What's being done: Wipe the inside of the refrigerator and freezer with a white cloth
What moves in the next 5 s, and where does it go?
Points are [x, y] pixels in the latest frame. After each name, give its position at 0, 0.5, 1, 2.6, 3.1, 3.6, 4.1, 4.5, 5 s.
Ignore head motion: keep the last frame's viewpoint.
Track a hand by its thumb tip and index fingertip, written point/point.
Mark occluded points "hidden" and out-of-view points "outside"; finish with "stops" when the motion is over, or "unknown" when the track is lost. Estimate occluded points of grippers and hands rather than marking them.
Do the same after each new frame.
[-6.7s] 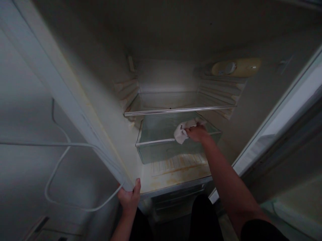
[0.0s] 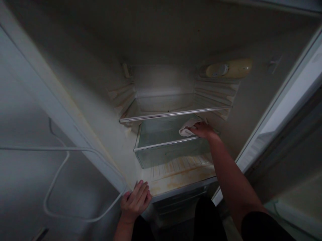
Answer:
white cloth: [189, 128] [145, 147] [189, 136] [197, 149] [189, 164] [146, 175] [92, 100] [128, 139] [158, 172]
left hand: [147, 190]/[150, 187] [146, 190]/[149, 187] [147, 190]/[149, 188] [147, 190]/[149, 189] [147, 190]/[149, 190] [143, 200]/[144, 194] [145, 189]/[146, 185] [141, 192]/[142, 191] [141, 190]/[142, 189]
right hand: [187, 129]/[193, 126] [143, 148]/[147, 142] [190, 133]/[192, 133] [194, 155]/[193, 151] [184, 177]/[185, 179] [140, 192]/[139, 193] [73, 140]/[77, 141] [116, 159]/[113, 163] [155, 187]/[154, 180]

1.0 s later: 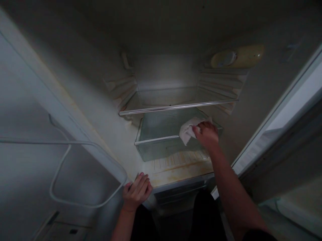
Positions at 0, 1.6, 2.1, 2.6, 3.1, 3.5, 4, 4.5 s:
white cloth: [191, 131] [198, 143] [189, 159] [147, 168] [88, 90] [128, 132] [159, 165] [207, 156]
left hand: [148, 181]/[150, 180] [148, 181]/[150, 181] [148, 182]/[150, 181] [144, 190]/[145, 185] [145, 181]/[147, 176] [142, 183]/[143, 182] stops
right hand: [191, 127]/[194, 127] [195, 150]/[195, 145] [184, 170]/[186, 172] [141, 183]/[140, 184] [70, 132]/[75, 133] [116, 151]/[113, 155] [156, 179]/[155, 172] [197, 165]/[201, 166]

